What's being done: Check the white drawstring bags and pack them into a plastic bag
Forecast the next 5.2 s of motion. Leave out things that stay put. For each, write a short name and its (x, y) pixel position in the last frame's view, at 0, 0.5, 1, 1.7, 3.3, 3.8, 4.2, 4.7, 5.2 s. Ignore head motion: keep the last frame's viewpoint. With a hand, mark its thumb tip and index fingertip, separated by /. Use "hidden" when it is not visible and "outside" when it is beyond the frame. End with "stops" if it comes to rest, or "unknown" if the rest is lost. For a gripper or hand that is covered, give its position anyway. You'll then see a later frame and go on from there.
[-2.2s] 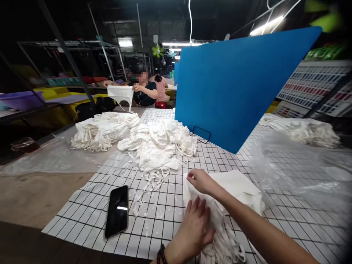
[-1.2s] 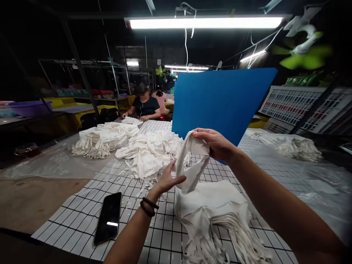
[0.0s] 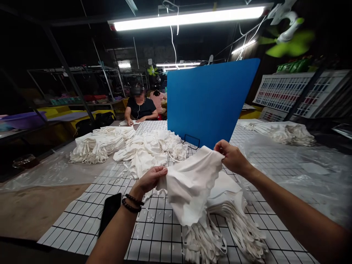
white fabric piece with straps: (191, 182) (187, 191) (181, 195) (193, 186) (217, 145) (274, 246) (240, 209) (208, 193) (211, 194)
left hand: (166, 170)/(167, 174) (166, 173)/(170, 177) (170, 172)/(175, 175) (192, 174)/(185, 171) (131, 127)/(152, 121) (201, 240)/(200, 240) (184, 196)/(185, 198) (177, 179)/(177, 183) (148, 221)/(146, 227)
right hand: (218, 156)/(217, 153) (218, 179)/(219, 175) (185, 182)/(186, 186) (188, 143)/(192, 146) unknown

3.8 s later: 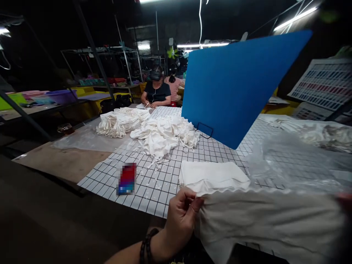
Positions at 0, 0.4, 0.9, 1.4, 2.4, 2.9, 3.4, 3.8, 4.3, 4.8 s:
white fabric piece with straps: (269, 222) (243, 193) (213, 177) (217, 178) stops
black smartphone: (127, 179) (127, 179) (127, 179) (127, 179) (122, 176) (132, 163) (171, 150) (181, 149) stops
left hand: (201, 199)/(200, 200) (190, 170)/(190, 173) (185, 159)/(185, 162) (157, 184)/(155, 188) (129, 189)/(111, 182) (137, 181)/(119, 173) (162, 150)/(178, 153) (171, 148)/(187, 151) stops

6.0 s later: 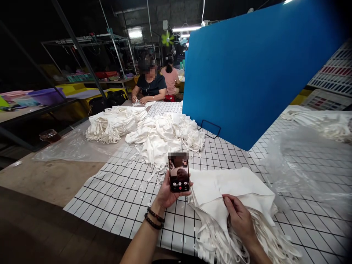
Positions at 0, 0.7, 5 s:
black smartphone: (179, 172) (179, 174) (168, 166)
left hand: (169, 171)/(186, 171) (170, 172)/(186, 172) (162, 165)/(167, 165)

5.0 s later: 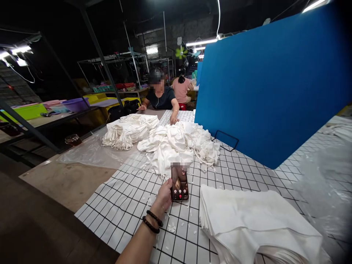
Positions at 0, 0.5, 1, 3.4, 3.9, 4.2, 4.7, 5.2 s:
white fabric piece with straps: (256, 219) (256, 219) (256, 219) (253, 227) (251, 225) (254, 222) (252, 216) (250, 211)
small metal thread snips: hidden hidden outside hidden hidden hidden (265, 259) (259, 249)
left hand: (173, 178)/(179, 178) (175, 177)/(178, 178) (175, 181)/(174, 177) outside outside (236, 250)/(237, 235) (237, 226)/(246, 222) (238, 224)/(244, 222)

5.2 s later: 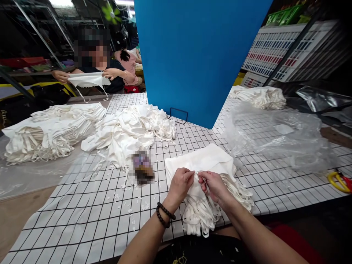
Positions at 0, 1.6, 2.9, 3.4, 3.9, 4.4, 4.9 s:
white fabric piece with straps: (199, 163) (200, 166) (201, 168) (204, 169) (202, 168) (203, 167) (200, 163)
small metal thread snips: (205, 184) hidden hidden hidden hidden hidden (239, 175)
left hand: (193, 176)/(196, 172) (196, 183)/(199, 172) (236, 190)/(233, 180) (251, 193)/(251, 185) (235, 193)/(235, 191) (236, 190)/(230, 190) (216, 166)/(219, 164)
right hand: (198, 173)/(200, 176) (237, 216)/(230, 209) unknown

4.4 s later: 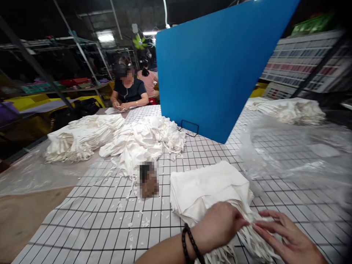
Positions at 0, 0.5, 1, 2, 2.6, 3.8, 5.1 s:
white fabric piece with straps: (209, 188) (194, 181) (194, 179) (194, 180) (194, 178) (216, 189) (216, 189)
white fabric piece with straps: hidden hidden hidden hidden hidden (163, 138) (201, 193)
small metal thread snips: hidden (253, 205) (243, 197) (240, 194) (240, 195) hidden hidden
left hand: (247, 224)/(240, 222) (225, 188)/(229, 185) (225, 184)/(227, 186) (226, 183)/(226, 188) (225, 184)/(226, 188) (175, 208)/(181, 208) (185, 180)/(194, 178)
right hand: (255, 229)/(256, 224) (243, 192)/(245, 196) (232, 184)/(236, 188) (232, 183)/(234, 186) (231, 185)/(234, 189) (169, 132)/(169, 134) (232, 179)/(226, 177)

